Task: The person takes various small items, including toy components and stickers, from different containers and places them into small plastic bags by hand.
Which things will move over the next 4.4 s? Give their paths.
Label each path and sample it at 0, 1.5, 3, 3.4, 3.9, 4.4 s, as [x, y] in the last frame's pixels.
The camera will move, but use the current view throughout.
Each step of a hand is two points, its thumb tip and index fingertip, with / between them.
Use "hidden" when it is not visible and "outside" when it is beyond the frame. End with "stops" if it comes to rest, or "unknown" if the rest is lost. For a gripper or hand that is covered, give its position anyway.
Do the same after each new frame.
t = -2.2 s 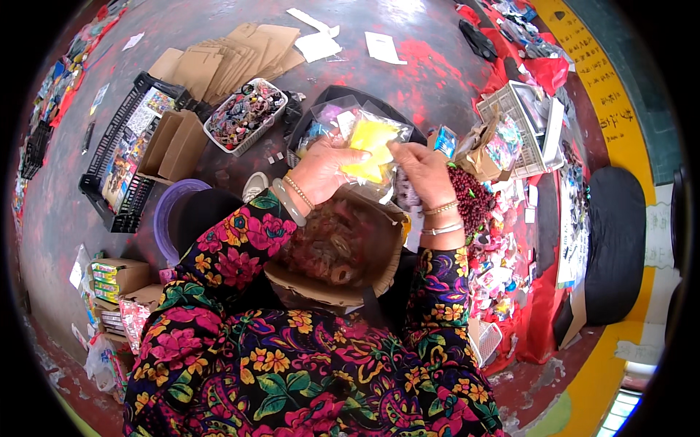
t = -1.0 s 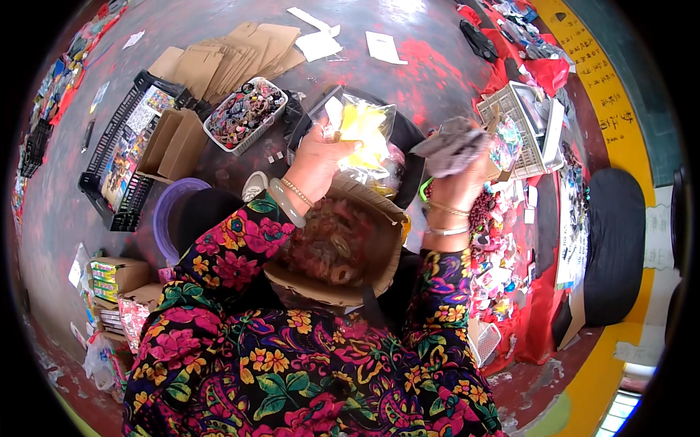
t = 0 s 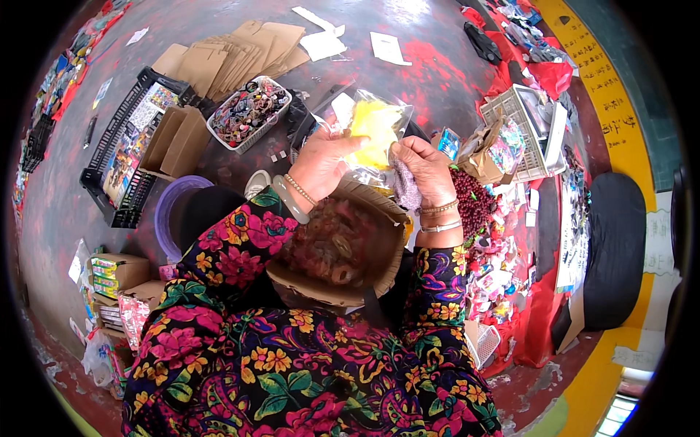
purple-grey wiping cloth: [406, 186] [388, 165] [412, 183] [410, 184] [404, 181] [399, 178]
clear bag with fluffy yellow item: [375, 133] [378, 133] [369, 132] [375, 131] [428, 110] [308, 109]
clear bag with pale pink coil hair ties: [337, 113] hidden [336, 115] [350, 122] [371, 133] [349, 124]
left hand: [359, 132]/[364, 113] [378, 146]/[389, 136] [355, 126]/[366, 120] [361, 133]/[370, 123] [348, 122]/[379, 115] [333, 114]/[345, 107]
right hand: [397, 145]/[394, 147] [405, 136]/[410, 118] [408, 145]/[405, 138] [406, 146]/[408, 145] [418, 149]/[420, 141] [399, 153]/[409, 143]

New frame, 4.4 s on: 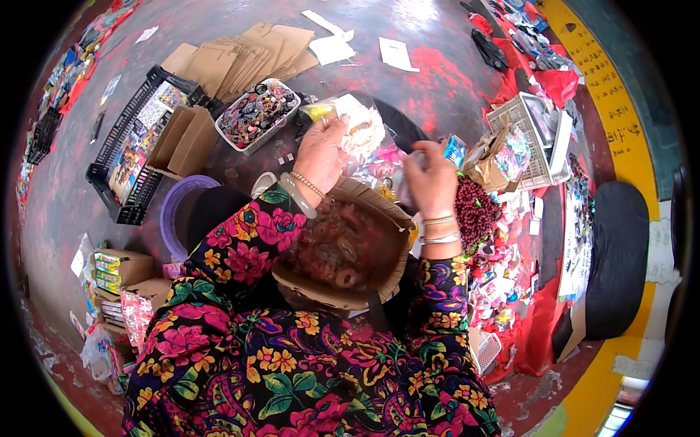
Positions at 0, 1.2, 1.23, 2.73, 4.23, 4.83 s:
purple-grey wiping cloth: [407, 184] [389, 175] [375, 183] [375, 192] [423, 201] [420, 204]
clear bag with fluffy yellow item: [319, 113] [366, 125] [372, 129] hidden [403, 136] [387, 162]
clear bag with pale pink coil hair ties: [360, 129] [393, 141] [393, 141] [373, 142] [379, 189] hidden
left hand: [344, 118]/[356, 111] [379, 148]/[392, 139] [380, 149]/[393, 139] [390, 175]/[398, 142] [368, 169]/[386, 159] [374, 133]/[397, 144]
right hand: [408, 159]/[418, 149] [405, 152]/[416, 129] [397, 154]/[409, 130] [396, 155]/[403, 130] [418, 160]/[413, 158] [408, 165]/[403, 160]

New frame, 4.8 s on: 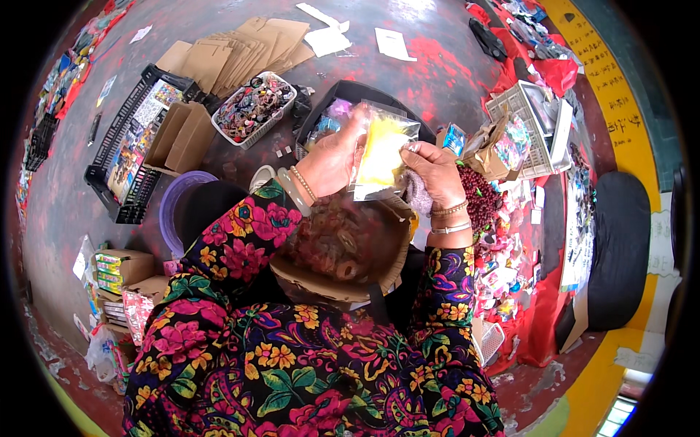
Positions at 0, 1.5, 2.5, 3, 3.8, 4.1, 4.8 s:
purple-grey wiping cloth: [418, 193] [409, 190] [359, 230] [375, 203] [358, 244] [420, 192] hidden
clear bag with fluffy yellow item: [382, 151] [372, 150] [332, 204] stops
clear bag with pale pink coil hair ties: hidden hidden [303, 112] [352, 147] [335, 243] hidden hidden
clear bag with yellow fabric bow: hidden hidden hidden hidden hidden [388, 184] [381, 198]
left hand: [368, 122]/[392, 133] [374, 140]/[383, 129] [293, 86]/[308, 79] [340, 123]/[351, 119] [298, 101]/[316, 96] [295, 108]/[315, 103] [300, 123]/[317, 122]
right hand: [404, 153]/[399, 149] [400, 156]/[401, 155] [353, 207]/[358, 204] [372, 173]/[362, 170] [347, 230]/[344, 228] [405, 176]/[401, 176] [393, 191]/[406, 184]

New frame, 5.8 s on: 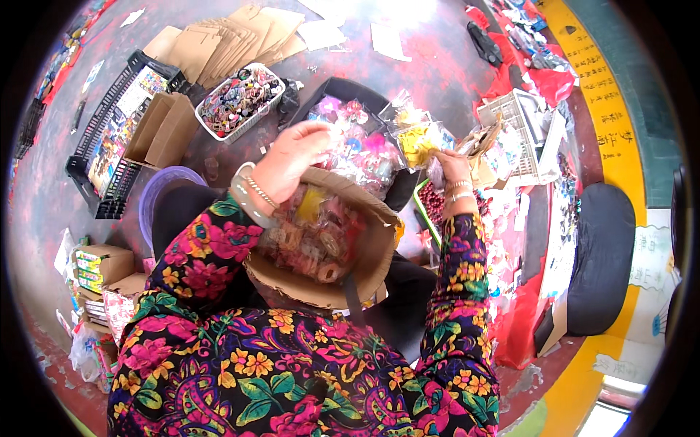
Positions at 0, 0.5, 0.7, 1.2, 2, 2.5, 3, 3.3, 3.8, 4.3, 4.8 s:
purple-grey wiping cloth: [436, 173] [395, 209] [407, 202] [386, 196] [355, 188] [417, 166] [408, 168] [387, 166] [376, 181] [396, 197] [379, 180]
clear bag with yellow fabric bow: [417, 145] [367, 168] [387, 154] [370, 146] [361, 155] [367, 177] [375, 189] [361, 159] [351, 123] [380, 130] [370, 132]
clear bag with cream flower hair tie: [407, 115] [351, 114] [332, 104] [342, 109] [351, 124] [351, 127] [361, 133] [341, 118] [300, 95] [304, 93] [338, 115]
left hand: [331, 136]/[341, 132] [352, 126]/[369, 121] [335, 109]/[351, 105] [349, 117]/[370, 119] [359, 145]/[372, 139] [367, 156]/[378, 148] [373, 163]/[383, 148] [356, 140]/[366, 131] [322, 102]/[337, 101] [321, 106]/[329, 100] [352, 126]/[368, 127]
right hand: [432, 152]/[433, 152] [389, 175]/[386, 165] [407, 166]/[403, 157] [391, 156]/[381, 154] [370, 156]/[386, 126] [448, 148]/[440, 130] [422, 141]/[414, 135] [410, 147]/[415, 127] [389, 156]/[392, 138] [403, 155]/[405, 151] [361, 181]/[365, 166]

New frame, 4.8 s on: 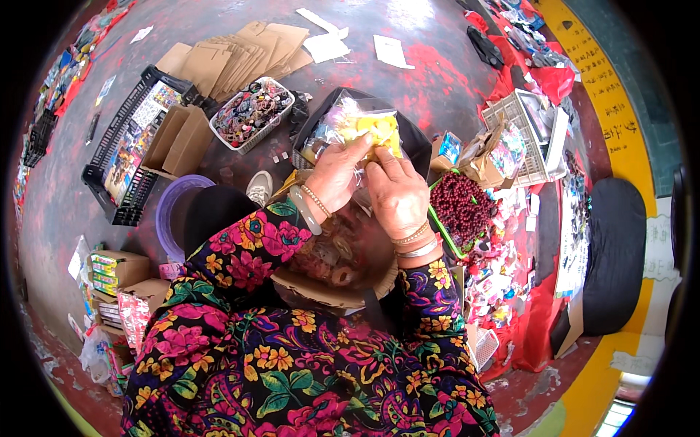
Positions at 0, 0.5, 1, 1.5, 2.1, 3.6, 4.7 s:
purple-grey wiping cloth: [389, 180] [372, 164] [418, 161] [373, 167] [404, 191] [354, 250] [440, 174]
clear bag with yellow fabric bow: [378, 135] [370, 185] [388, 161] [377, 143] [363, 122] [322, 230] [320, 221]
clear bag with cream flower hair tie: [348, 120] [361, 131] [360, 128] [355, 147] [320, 101] [268, 97] [353, 127]
left hand: [362, 130]/[377, 131] [375, 163]/[385, 152] [372, 147]/[388, 143] [384, 178]/[393, 160] [345, 115]/[359, 106] [226, 62]/[243, 44] [354, 127]/[366, 121]
right hand: [372, 182]/[375, 167] [385, 156]/[395, 128] [428, 146]/[429, 136] [381, 155]/[389, 131] [416, 154]/[409, 152] [346, 226]/[345, 228] [470, 152]/[470, 135]

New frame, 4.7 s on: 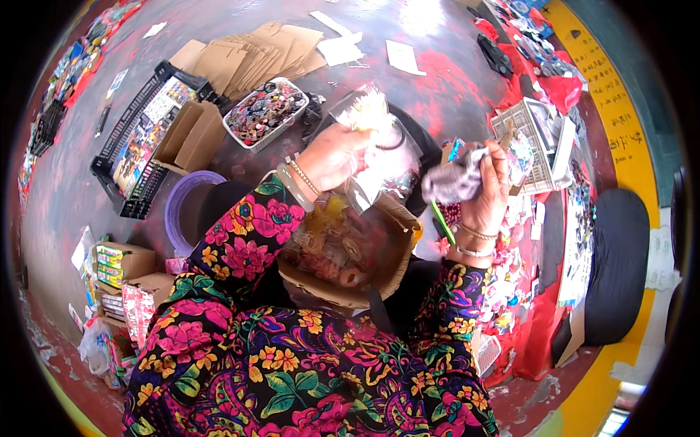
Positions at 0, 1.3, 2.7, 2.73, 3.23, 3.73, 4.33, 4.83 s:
purple-grey wiping cloth: [454, 178] [389, 165] hidden hidden [451, 159] [432, 153] [395, 168] [438, 190]
clear bag with cream flower hair tie: [372, 129] [374, 184] [390, 154] [391, 152] [384, 148] [402, 179] [386, 180] [390, 156]
left hand: [374, 130]/[385, 125] [391, 172]/[402, 162] [375, 134]/[396, 139] [372, 125]/[400, 135] [378, 139]/[394, 138] [395, 171]/[410, 163] [387, 155]/[403, 145] [372, 140]/[388, 138]
right hand: [484, 158]/[484, 142] [402, 163]/[411, 135] [408, 180]/[401, 162] [403, 180]/[395, 163] [446, 166]/[459, 141] [431, 149]/[426, 145] [409, 167]/[417, 147] [456, 161]/[450, 151]

